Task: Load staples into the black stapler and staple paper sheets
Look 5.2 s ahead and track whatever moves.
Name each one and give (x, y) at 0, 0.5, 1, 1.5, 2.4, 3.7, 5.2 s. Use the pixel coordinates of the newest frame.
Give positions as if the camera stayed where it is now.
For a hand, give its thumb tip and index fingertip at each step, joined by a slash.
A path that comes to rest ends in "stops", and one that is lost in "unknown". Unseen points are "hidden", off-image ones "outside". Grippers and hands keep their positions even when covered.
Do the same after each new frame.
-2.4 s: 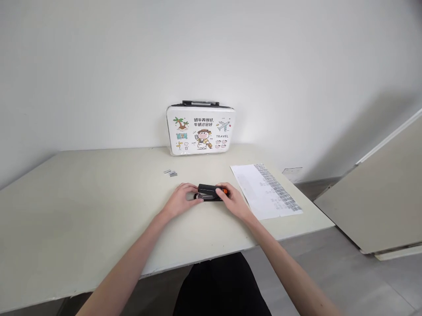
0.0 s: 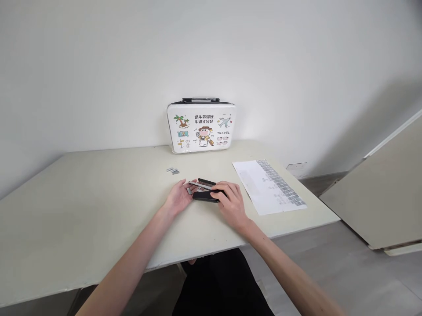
black stapler with orange button: (209, 190) (216, 186) (217, 186) (186, 178) (165, 174) stops
silver staple strip: (190, 191) hidden hidden hidden (187, 187) (289, 177) (289, 177)
left hand: (189, 179)/(196, 182) (194, 185)/(196, 177) (196, 181)/(197, 180) (198, 185)/(188, 194) (180, 177)/(189, 173) (190, 178)/(192, 178) (181, 176)/(182, 173)
right hand: (221, 195)/(210, 199) (231, 194)/(220, 190) (227, 194)/(222, 190) (194, 182)/(194, 179) (188, 191)/(188, 186) (276, 190)/(275, 184) (262, 199)/(258, 191)

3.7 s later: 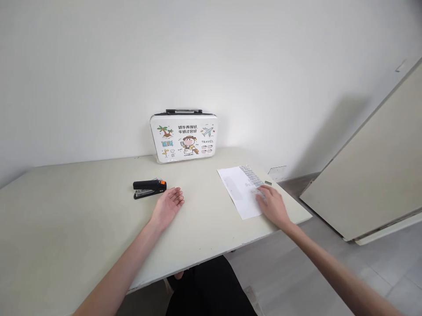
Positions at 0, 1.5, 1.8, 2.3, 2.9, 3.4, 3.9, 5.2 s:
black stapler with orange button: (149, 188) (149, 188) (149, 188) (149, 187) (142, 187) (131, 188) stops
left hand: (175, 190)/(177, 189) (167, 188)/(168, 185) (165, 187)/(165, 185) (159, 187)/(159, 187) (161, 186)/(162, 182) (165, 190)/(167, 184) (174, 186)/(169, 182) (170, 189)/(165, 192)
right hand: (259, 196)/(257, 190) (246, 206)/(243, 198) (247, 206)/(243, 198) unknown

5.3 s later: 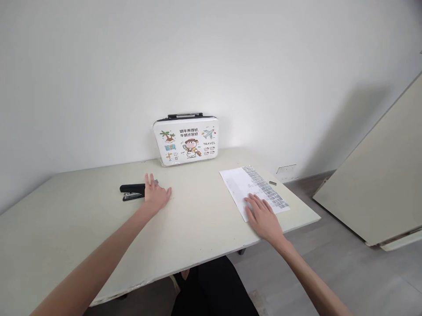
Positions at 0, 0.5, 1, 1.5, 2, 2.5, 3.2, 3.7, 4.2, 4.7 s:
printed white paper sheets: (253, 191) (253, 191) (253, 191) (253, 191) (253, 191) (253, 191) (252, 193) (227, 210) (175, 242) (126, 249)
left hand: (174, 190)/(169, 192) (175, 185)/(167, 180) (177, 193)/(171, 186) (164, 220)/(168, 210) (166, 226)/(168, 211) (165, 249)/(166, 224) (153, 282)/(154, 249) (180, 250)/(183, 229) (169, 244)/(173, 221) (122, 252)/(131, 229)
right hand: (248, 208)/(245, 200) (249, 208)/(245, 200) (249, 208)/(246, 200) (249, 209)/(245, 202) (248, 209)/(245, 202) (249, 209)/(245, 201) (249, 210)/(244, 202) (221, 233)/(216, 221) (233, 230)/(226, 223) (240, 212)/(237, 216)

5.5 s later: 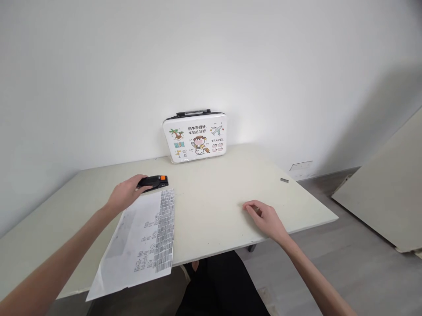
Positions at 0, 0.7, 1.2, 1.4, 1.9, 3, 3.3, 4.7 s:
black stapler with orange button: (152, 183) (230, 206) (230, 209) stops
silver staple strip: hidden (165, 181) (165, 181) (165, 181) (165, 181) (172, 182) (188, 189) (208, 214)
left hand: (150, 185)/(148, 181) (228, 209)/(225, 203) (220, 218)/(214, 213) (221, 216)/(215, 217) (210, 218)/(206, 218) (172, 182)/(169, 186) (186, 189)/(184, 190) (209, 215)/(208, 216)
right hand: (247, 206)/(244, 210) (251, 199)/(243, 203) (246, 200)/(241, 208) (245, 200)/(241, 208) (237, 214)/(239, 208) stops

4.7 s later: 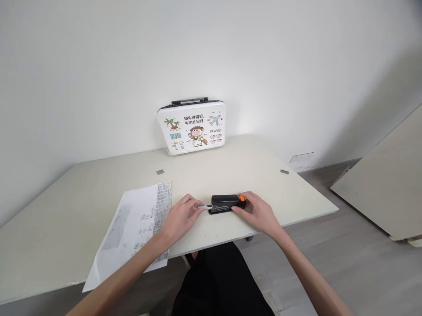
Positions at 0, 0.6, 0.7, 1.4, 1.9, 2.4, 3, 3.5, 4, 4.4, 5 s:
printed white paper sheets: (135, 226) (135, 226) (135, 226) (135, 226) (135, 228) (159, 224) (181, 210) (183, 206) (189, 201) (191, 199) (192, 197)
left hand: (205, 208)/(204, 209) (204, 212)/(205, 211) (209, 212)/(209, 208) (213, 210)/(211, 203) (151, 281)/(150, 240) (175, 256)/(185, 234) (204, 243)/(206, 217) (213, 226)/(214, 205) (221, 221)/(218, 201) (218, 224)/(215, 201) (223, 222)/(220, 197)
right hand: (235, 206)/(237, 201) (237, 205)/(236, 198) (237, 206)/(237, 198) (238, 207)/(237, 200) (236, 209)/(237, 201) (236, 211)/(235, 204) (236, 211)/(236, 203) (237, 211)/(237, 202) (237, 212)/(238, 203) (238, 211)/(238, 203) (212, 187)/(212, 195)

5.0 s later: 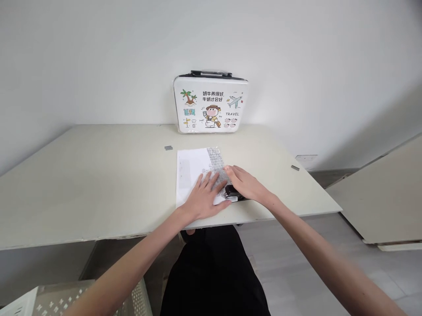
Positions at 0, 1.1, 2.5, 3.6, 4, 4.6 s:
black stapler with orange button: (240, 192) (239, 192) (238, 193) (239, 194) (241, 192) (249, 195)
right hand: (227, 167)/(222, 177) (222, 170)/(218, 176) (219, 174)/(216, 178) (220, 177)/(218, 175) (217, 180)/(217, 173) (240, 173)/(243, 193)

